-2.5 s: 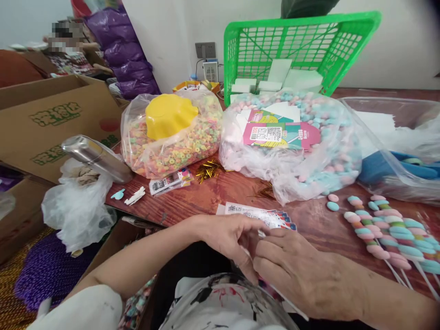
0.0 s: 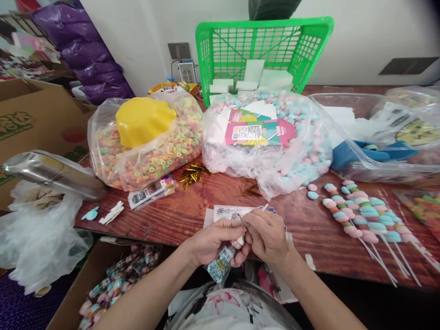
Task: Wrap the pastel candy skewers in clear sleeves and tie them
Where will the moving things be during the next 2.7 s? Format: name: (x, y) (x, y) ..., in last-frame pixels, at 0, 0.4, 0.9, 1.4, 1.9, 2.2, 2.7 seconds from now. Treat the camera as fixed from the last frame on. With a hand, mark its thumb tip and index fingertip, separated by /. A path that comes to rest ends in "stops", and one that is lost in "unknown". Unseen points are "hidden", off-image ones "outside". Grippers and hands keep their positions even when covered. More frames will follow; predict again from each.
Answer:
sleeved pastel candy skewer: (229, 253) (237, 229) (235, 233) (231, 232) (242, 229) (238, 250) (230, 304)
gold twist tie: (243, 225) (238, 213) (235, 212) (238, 221) (246, 220) (254, 236) hidden
left hand: (246, 232)/(245, 245) (242, 220)/(239, 234) (237, 226)/(238, 236) (239, 220)/(236, 234) (247, 221)/(249, 233) (258, 235)/(248, 247) (266, 317)/(257, 314)
right hand: (249, 224)/(241, 228) (250, 219)/(239, 220) (246, 224)/(231, 220) (247, 223)/(240, 212) (254, 225)/(247, 224) (255, 235)/(256, 244) (271, 314)/(257, 316)

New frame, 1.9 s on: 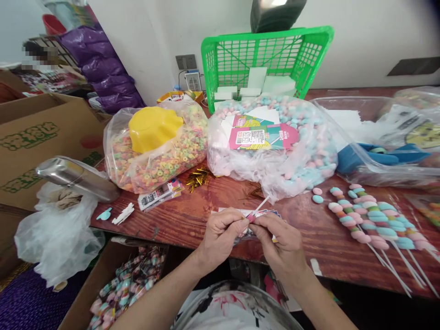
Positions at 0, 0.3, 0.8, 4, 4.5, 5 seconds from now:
sleeved pastel candy skewer: (245, 229) (241, 250) (233, 299) hidden hidden hidden
pastel candy skewer: (348, 221) (348, 221) (348, 221) hidden (341, 231) (304, 234)
gold twist tie: (249, 221) (256, 237) hidden hidden hidden hidden
left hand: (249, 221)/(252, 234) (260, 235)/(251, 246) (266, 310)/(258, 309) (249, 226)/(252, 230) (256, 220)/(254, 226) (257, 222)/(253, 225)
right hand: (257, 226)/(250, 225) (258, 235)/(259, 245) (271, 310)/(259, 312) unknown

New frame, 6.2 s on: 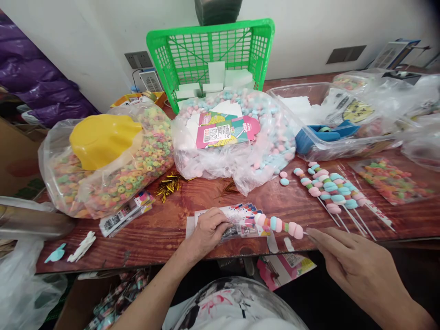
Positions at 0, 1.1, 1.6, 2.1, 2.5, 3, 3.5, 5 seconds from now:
pastel candy skewer: (278, 225) (282, 226) (276, 230) (266, 233) (258, 227) (257, 236) (262, 241) (225, 244)
clear printed sleeve: (237, 223) (239, 221) (234, 229) (239, 228) (240, 236) (248, 243) (255, 245) (227, 245)
left hand: (230, 223)/(230, 227) (234, 220)/(234, 225) (235, 220)/(235, 222) (241, 226)/(240, 229) (253, 240)/(247, 225) (273, 280)/(266, 249) (280, 280)/(272, 251) unknown
right hand: (326, 242)/(307, 232) (317, 252)/(309, 242) (312, 258)/(302, 246) (309, 247)/(292, 238) (303, 240)/(285, 233) (289, 228)/(286, 230) (283, 241)/(283, 246) (235, 234)/(230, 233)

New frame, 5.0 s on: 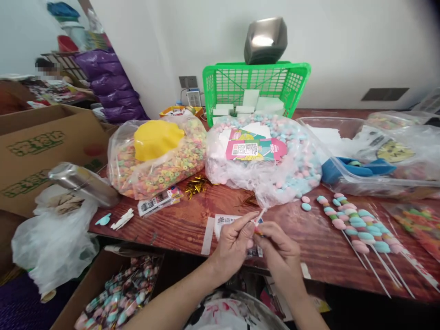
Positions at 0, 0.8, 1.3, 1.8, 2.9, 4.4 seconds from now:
pastel candy skewer: (250, 242) (221, 280) hidden hidden (200, 229) (200, 224)
clear printed sleeve: (250, 245) (217, 284) hidden hidden (199, 233) (199, 226)
right hand: (260, 236)/(256, 234) (253, 254)/(234, 250) (237, 232)/(231, 239) (238, 211)/(239, 216) (241, 201)/(237, 205) (207, 219)/(208, 219)

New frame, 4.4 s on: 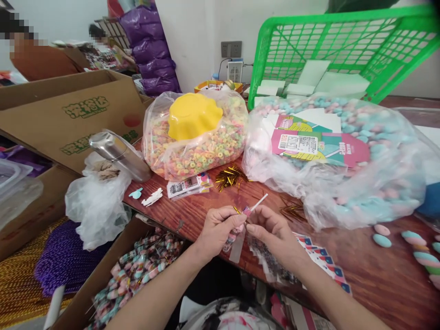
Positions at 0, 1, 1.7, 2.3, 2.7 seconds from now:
pastel candy skewer: (235, 229) (233, 288) (269, 225) (221, 255) (169, 253)
clear printed sleeve: (234, 232) (229, 286) (269, 223) (220, 260) (167, 255)
gold twist tie: (240, 213) hidden (275, 256) (232, 240) (178, 243)
left hand: (247, 217)/(243, 231) (265, 314)/(256, 308) (270, 219)/(275, 227) (238, 242)/(238, 232) (187, 247)/(188, 246)
right hand: (246, 227)/(246, 226) (263, 294)/(258, 305) (275, 245)/(283, 259) (399, 252)/(417, 235) unknown

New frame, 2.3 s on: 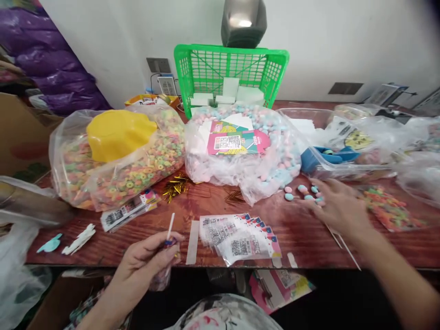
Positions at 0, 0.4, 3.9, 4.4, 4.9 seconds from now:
pastel candy skewer: (162, 268) (104, 300) hidden hidden hidden
clear printed sleeve: (161, 273) (101, 304) hidden hidden hidden
gold twist tie: (173, 247) (116, 282) hidden hidden hidden
left hand: (177, 247)/(180, 238) (128, 281)/(133, 279) (255, 263)/(256, 258) (269, 219)/(266, 213) (274, 214)/(276, 209)

